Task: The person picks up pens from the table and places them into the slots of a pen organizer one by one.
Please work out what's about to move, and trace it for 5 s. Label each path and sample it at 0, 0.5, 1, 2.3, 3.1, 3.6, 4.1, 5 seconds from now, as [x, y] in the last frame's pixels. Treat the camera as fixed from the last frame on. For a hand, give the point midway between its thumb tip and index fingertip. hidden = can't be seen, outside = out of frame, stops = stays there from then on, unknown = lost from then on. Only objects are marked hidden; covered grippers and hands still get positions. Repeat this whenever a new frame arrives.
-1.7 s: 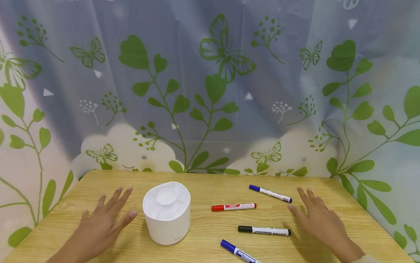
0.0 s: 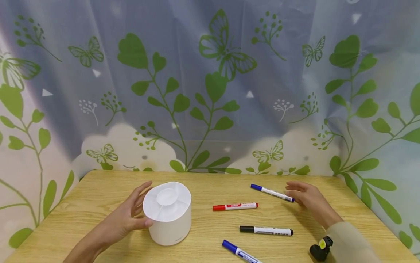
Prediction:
slim white marker with blue cap: [272, 193] [272, 193] [271, 193] [271, 191] [271, 185] [264, 181] [255, 180] [219, 181]
right hand: [282, 183] [276, 186] [274, 191] [275, 190] [272, 179] [266, 173] [259, 167] [229, 163]

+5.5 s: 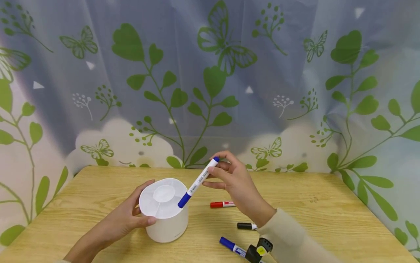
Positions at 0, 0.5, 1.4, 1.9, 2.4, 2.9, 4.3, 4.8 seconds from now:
slim white marker with blue cap: [199, 182] [189, 192] [185, 202] [182, 204] [184, 204] [176, 211] stops
right hand: [209, 164] [196, 173] [188, 189] [185, 194] [187, 191] [209, 185] [247, 188] [248, 189]

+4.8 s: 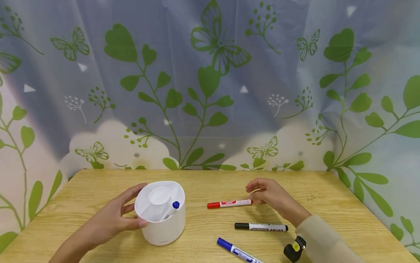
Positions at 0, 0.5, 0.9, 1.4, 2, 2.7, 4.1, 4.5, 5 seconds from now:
white marker with red cap: [230, 203] [230, 203] [230, 203] [231, 203] [231, 204] [230, 199] [234, 189] [235, 189] [229, 187]
right hand: [245, 189] [242, 192] [239, 194] [240, 199] [241, 201] [239, 195] [236, 175] [237, 172] [233, 170]

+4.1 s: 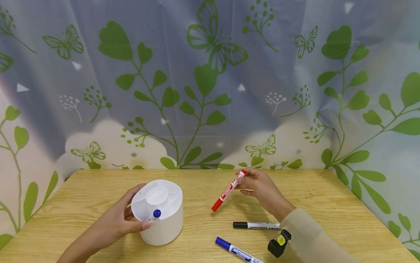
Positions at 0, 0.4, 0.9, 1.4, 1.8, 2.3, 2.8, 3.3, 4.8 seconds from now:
white marker with red cap: [229, 190] [229, 191] [224, 190] [217, 187] [210, 186] [200, 183] [192, 184] [184, 188] [177, 202]
right hand: [234, 174] [235, 171] [231, 169] [225, 167] [221, 165] [215, 164] [206, 163] [194, 166] [184, 186]

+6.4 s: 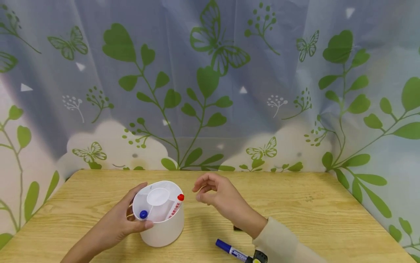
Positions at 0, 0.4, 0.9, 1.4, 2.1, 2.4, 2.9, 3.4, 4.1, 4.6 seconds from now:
white marker with black cap: [237, 229] [237, 229] [237, 229] [237, 229] [237, 229] [237, 229] [237, 229] [257, 228] [256, 227] [254, 222]
right hand: [196, 188] [214, 186] [233, 190] [248, 197] [266, 208] [272, 210] [272, 217] [269, 221] [266, 225] [264, 219]

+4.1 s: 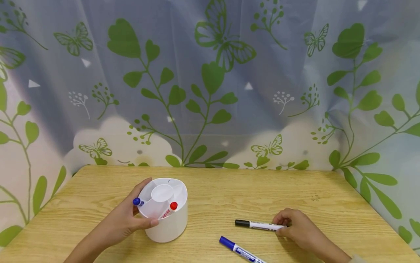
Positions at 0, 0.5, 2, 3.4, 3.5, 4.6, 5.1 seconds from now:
white marker with black cap: [262, 226] [260, 221] [258, 206] [242, 191] [240, 190] [210, 180] [197, 183]
right hand: [271, 223] [268, 217] [264, 192] [254, 176] [252, 174] [224, 165] [208, 166]

